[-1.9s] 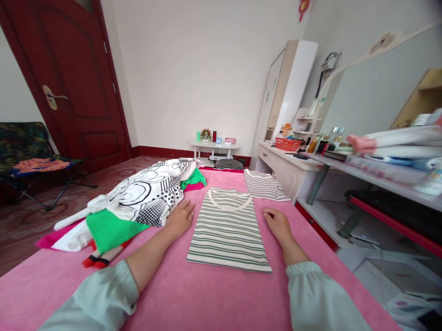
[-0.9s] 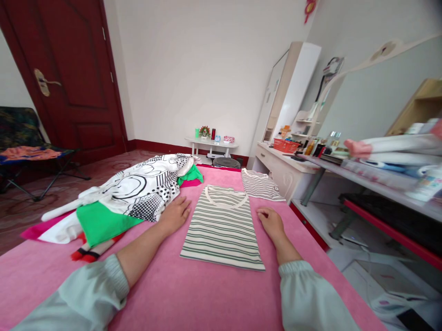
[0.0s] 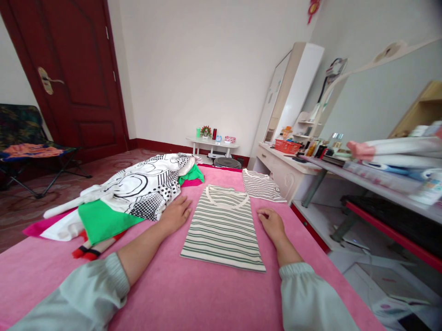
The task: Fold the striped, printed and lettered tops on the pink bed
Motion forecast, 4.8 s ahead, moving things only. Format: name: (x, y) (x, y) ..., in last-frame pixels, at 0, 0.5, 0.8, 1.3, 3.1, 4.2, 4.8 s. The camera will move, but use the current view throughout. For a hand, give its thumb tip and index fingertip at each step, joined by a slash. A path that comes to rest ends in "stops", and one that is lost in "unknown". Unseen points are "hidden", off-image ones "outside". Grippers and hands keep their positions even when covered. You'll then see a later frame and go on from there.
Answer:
white top with dark green stripes: (224, 226) (224, 226) (224, 226) (224, 226) (225, 225) (273, 176) (265, 185)
left hand: (190, 208)/(192, 200) (190, 208)/(192, 200) (190, 208)/(192, 200) (190, 208)/(192, 200) (206, 218)/(203, 217) (221, 207)/(224, 205) (219, 205)/(223, 205)
right hand: (262, 214)/(257, 212) (255, 205)/(256, 195) (232, 212)/(244, 202) (231, 213)/(241, 200) (242, 218)/(245, 201) (268, 163)/(271, 159) (274, 188)/(279, 189)

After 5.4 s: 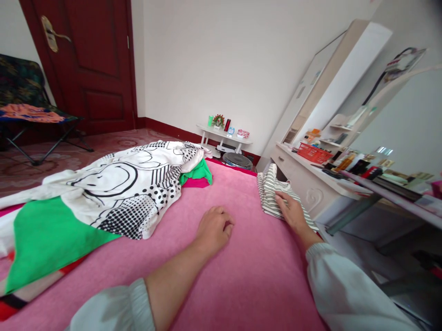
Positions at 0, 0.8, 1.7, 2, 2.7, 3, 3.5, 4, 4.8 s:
left hand: (229, 225)/(235, 225) (229, 226)/(234, 225) (230, 226)/(234, 225) (230, 226)/(233, 225) (234, 247)/(236, 231) (234, 246)/(236, 229) (232, 249)/(235, 231) (173, 192)/(179, 181) (163, 207)/(156, 194)
right hand: (278, 197)/(275, 192) (313, 222)/(309, 218) (279, 199)/(279, 190) (264, 207)/(267, 199) (238, 239)/(243, 225) (242, 240)/(243, 226) stops

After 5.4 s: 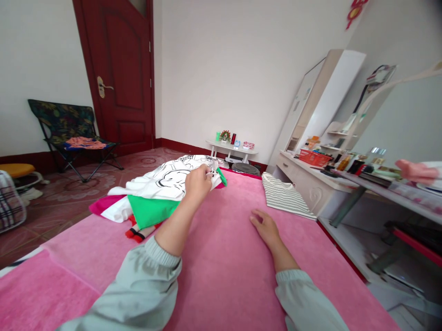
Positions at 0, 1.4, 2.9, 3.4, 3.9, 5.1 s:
black-and-white cartoon printed top: (176, 179) (261, 213) (239, 208) (243, 206) (242, 215) (241, 228)
left hand: (209, 176)/(210, 175) (249, 244)/(254, 211) (225, 200)/(219, 187) (217, 181)/(218, 180) (232, 223)/(232, 202) (223, 219)/(225, 202)
right hand: (251, 214)/(251, 210) (300, 188)/(306, 186) (260, 212)/(257, 212) (287, 195)/(283, 193) (255, 223)/(254, 212) (257, 227)/(262, 218)

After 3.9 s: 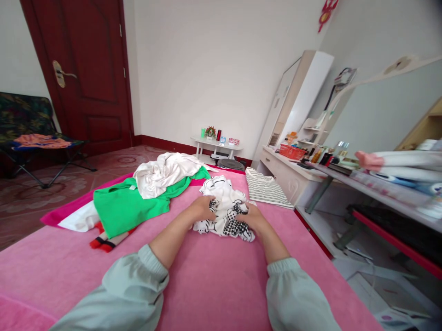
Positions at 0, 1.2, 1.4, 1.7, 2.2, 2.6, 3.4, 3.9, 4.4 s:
black-and-white cartoon printed top: (224, 210) (223, 223) (225, 223) (233, 261) (222, 181) (222, 181) (228, 189) stops
left hand: (214, 218)/(215, 197) (205, 215)/(208, 198) (207, 201)/(209, 190) (216, 231)/(232, 218) (208, 196)/(205, 185) (215, 212)/(220, 199) (229, 205)/(227, 190) (197, 179)/(195, 175) (200, 197)/(195, 181)
right hand: (236, 216)/(236, 206) (238, 220)/(243, 211) (247, 201)/(251, 202) (261, 234)/(262, 228) (247, 205)/(251, 198) (233, 209)/(234, 201) (240, 206)/(240, 195) (268, 197)/(272, 193) (274, 204)/(280, 194)

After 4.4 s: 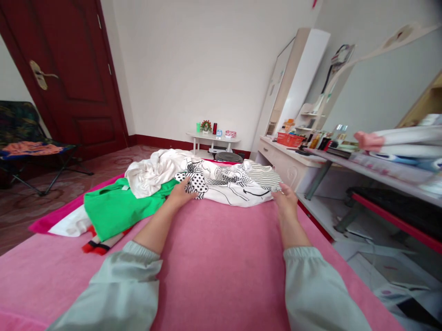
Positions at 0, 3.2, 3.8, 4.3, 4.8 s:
black-and-white cartoon printed top: (228, 184) (229, 228) (224, 220) (233, 219) (220, 217)
left hand: (197, 193)/(191, 176) (226, 201)/(221, 190) (225, 200)/(219, 190) unknown
right hand: (273, 193)/(279, 183) (261, 186)/(263, 184) (238, 175)/(235, 171) (267, 170)/(268, 167) (201, 167)/(198, 157)

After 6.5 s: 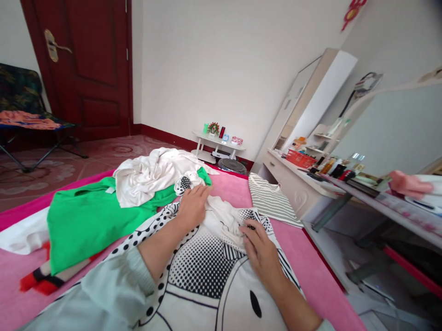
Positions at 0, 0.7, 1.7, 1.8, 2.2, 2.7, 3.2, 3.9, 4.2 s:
black-and-white cartoon printed top: (211, 257) (219, 266) (218, 286) (216, 284) (219, 294) (221, 297) (214, 295) (219, 301) (219, 298)
left hand: (202, 203)/(215, 187) (208, 214)/(211, 210) (165, 226)/(174, 231) unknown
right hand: (249, 240)/(239, 229) (317, 231)/(322, 230) (288, 258)/(277, 259) (286, 254)/(272, 252) (249, 283)/(230, 251) (267, 255)/(261, 257) (256, 245)/(259, 252) (263, 237)/(262, 248) (268, 231)/(256, 229)

